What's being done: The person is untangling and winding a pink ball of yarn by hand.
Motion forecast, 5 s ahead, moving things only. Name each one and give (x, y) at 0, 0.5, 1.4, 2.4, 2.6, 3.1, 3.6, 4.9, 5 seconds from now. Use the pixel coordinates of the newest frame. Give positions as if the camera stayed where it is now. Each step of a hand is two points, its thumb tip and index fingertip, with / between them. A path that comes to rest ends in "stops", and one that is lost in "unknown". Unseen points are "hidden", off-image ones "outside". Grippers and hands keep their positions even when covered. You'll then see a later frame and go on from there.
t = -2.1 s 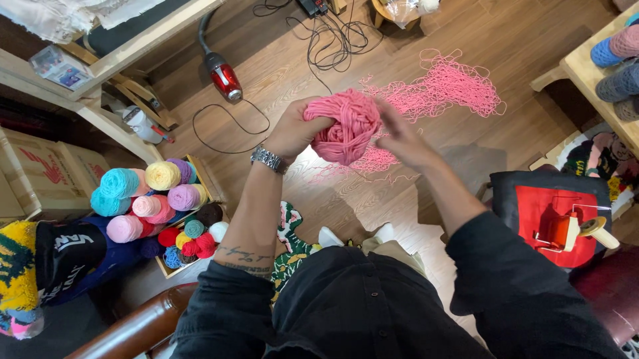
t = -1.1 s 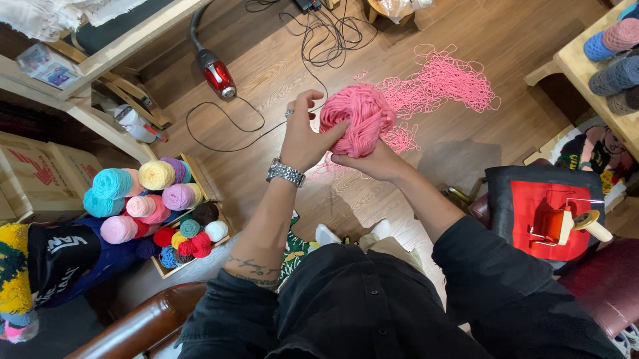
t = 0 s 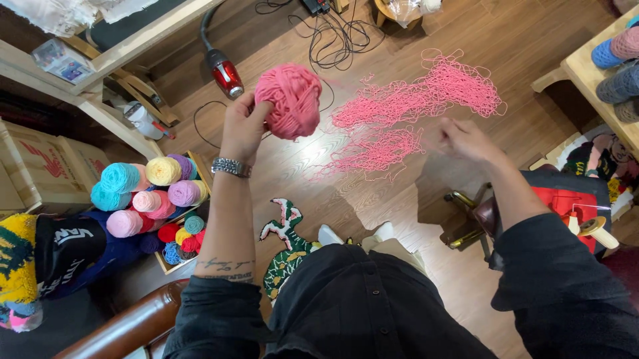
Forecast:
pink ball of yarn: (290, 101) (297, 80) (266, 76) (331, 107) (305, 95) (407, 98) (332, 111) (366, 110) (346, 108)
left hand: (273, 103)/(273, 95) (283, 91)/(282, 78) (262, 89)/(257, 78) (314, 112)/(318, 103) (291, 106)/(292, 96) (381, 98)/(382, 85) (311, 111)/(316, 101) (344, 108)/(348, 96) (329, 110)/(332, 97)
right hand: (445, 117)/(441, 138) (386, 150)/(402, 104) (488, 142)/(487, 150) (507, 105)/(498, 117) (535, 119)/(521, 125) (419, 145)/(432, 91) (527, 72)/(520, 89) (418, 127)/(412, 136) (441, 118)/(436, 127)

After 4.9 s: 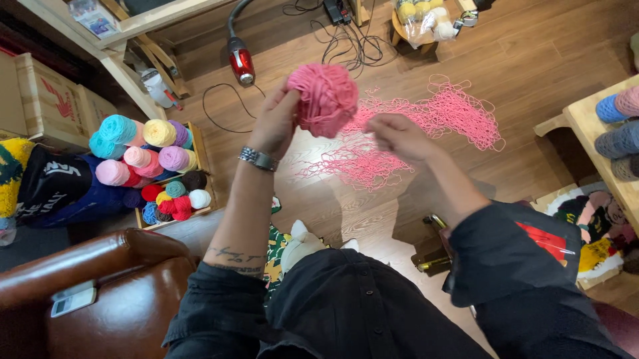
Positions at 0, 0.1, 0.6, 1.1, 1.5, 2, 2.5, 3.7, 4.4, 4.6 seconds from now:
pink ball of yarn: (323, 99) (305, 94) (301, 88) (324, 93) (253, 88) (338, 86) (320, 105) (331, 113) (294, 87) (348, 104)
left hand: (302, 92)/(308, 81) (288, 91)/(293, 80) (284, 85)/(286, 78) (305, 92)/(304, 75) (236, 88)/(237, 79) (328, 85)/(321, 72) (315, 119)/(317, 97) (315, 122)/(319, 99) (284, 95)/(281, 82) (332, 105)/(331, 86)
right hand: (372, 126)/(364, 133) (398, 124)/(393, 131) (417, 154)/(424, 143) (370, 126)/(359, 133) (501, 122)/(495, 115) (350, 128)/(349, 108) (388, 128)/(384, 127) (412, 106)/(409, 114) (455, 128)/(472, 118) (377, 138)/(400, 95)

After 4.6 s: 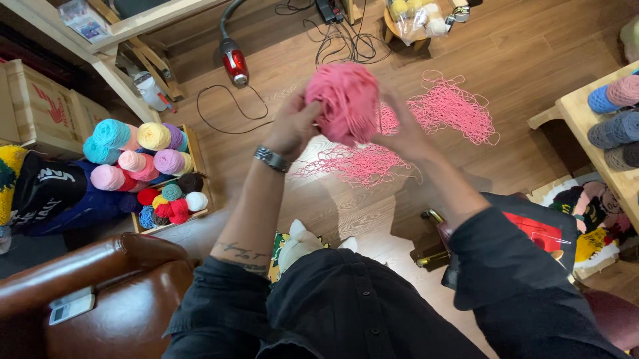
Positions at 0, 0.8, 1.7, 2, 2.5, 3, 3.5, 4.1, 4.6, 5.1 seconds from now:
pink ball of yarn: (342, 102) (290, 95) (268, 84) (258, 74) (325, 93) (276, 79) (350, 65) (334, 62) (311, 64) (347, 64)
left hand: (326, 103)/(325, 84) (276, 98)/(278, 88) (255, 90)/(254, 84) (250, 82)/(244, 72) (307, 94)/(308, 85) (266, 80)/(270, 71) (333, 67)/(334, 57) (319, 58)/(316, 47) (295, 67)/(290, 63) (331, 62)/(329, 58)
right hand: (371, 135)/(394, 92) (475, 103)/(483, 103) (456, 99)/(450, 103) (441, 116)/(464, 110) (368, 120)/(365, 128) (486, 77)/(495, 67) (376, 105)/(378, 110) (391, 114)/(406, 82) (439, 90)/(430, 97) (358, 125)/(363, 88)

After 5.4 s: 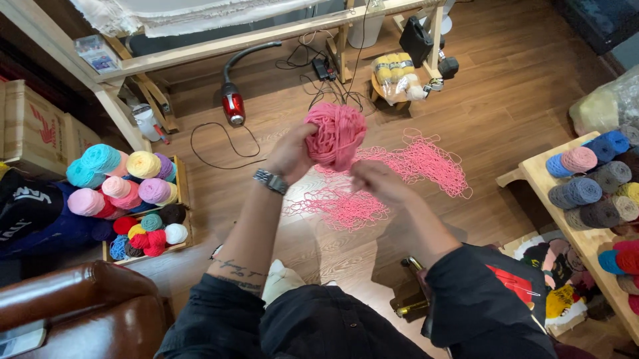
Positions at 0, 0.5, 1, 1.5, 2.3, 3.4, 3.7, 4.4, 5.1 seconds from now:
pink ball of yarn: (334, 135) (258, 134) (279, 113) (300, 137) (344, 145) (343, 158) (306, 144) (354, 141) (342, 134)
left hand: (321, 132)/(320, 128) (243, 123)/(247, 123) (273, 108)/(271, 103) (296, 132)/(296, 118) (327, 140)/(323, 137) (330, 153)/(331, 152) (288, 137)/(286, 137) (331, 135)/(334, 130) (326, 128)/(327, 118)
right hand: (356, 167)/(349, 171) (472, 157)/(465, 160) (408, 155)/(427, 142) (407, 152)/(404, 165) (354, 179)/(363, 146) (435, 150)/(425, 154) (441, 185)/(442, 189) (347, 198)/(341, 197) (368, 206)/(372, 176)

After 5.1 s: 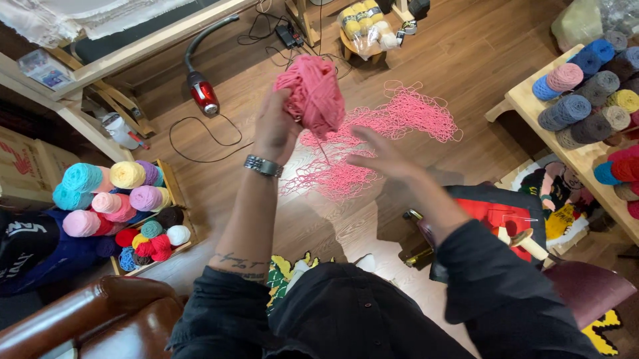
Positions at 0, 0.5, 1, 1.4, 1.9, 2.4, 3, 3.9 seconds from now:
pink ball of yarn: (310, 95) (298, 99) (299, 92) (316, 100) (291, 101) (324, 115) (300, 100) (282, 96)
left hand: (292, 91)/(291, 81) (281, 96)/(280, 97) (281, 92)/(279, 91) (296, 92)/(297, 94) (274, 92)/(273, 97) (304, 100)/(305, 103) (283, 85)/(281, 92) (261, 81)/(260, 80)
right hand: (351, 164)/(351, 134) (392, 123)/(385, 128) (370, 156)/(381, 132) (336, 142)/(328, 153) (370, 178)/(375, 159) (326, 168)/(318, 139) (389, 142)/(388, 145) (420, 120)/(414, 121)

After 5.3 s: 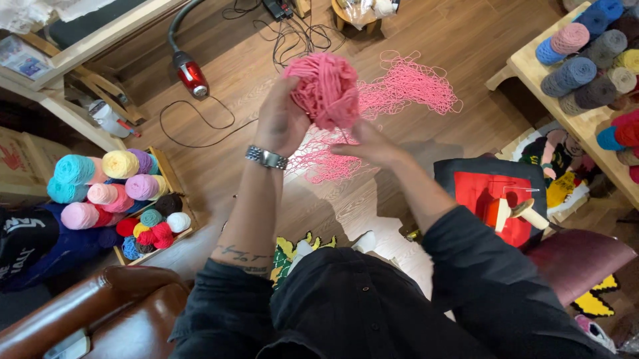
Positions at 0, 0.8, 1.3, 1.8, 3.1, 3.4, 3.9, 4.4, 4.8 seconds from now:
pink ball of yarn: (323, 91) (312, 82) (318, 88) (334, 106) (336, 132) (344, 137) (358, 133) (350, 139) (391, 148)
left hand: (297, 74)/(303, 70) (290, 64)/(297, 62) (285, 77)/(300, 77) (306, 93)/(324, 89) (318, 123)/(320, 117) (323, 126)/(329, 123) (335, 126)/(338, 112) (335, 126)/(337, 111) (369, 131)/(375, 114)
right hand: (332, 152)/(332, 118) (364, 145)/(375, 117) (435, 136)/(425, 149) (385, 181)/(397, 156) (435, 154)/(427, 171) (418, 194)/(422, 177) (431, 169)/(423, 180) (442, 178)/(442, 177) (378, 189)/(377, 193)

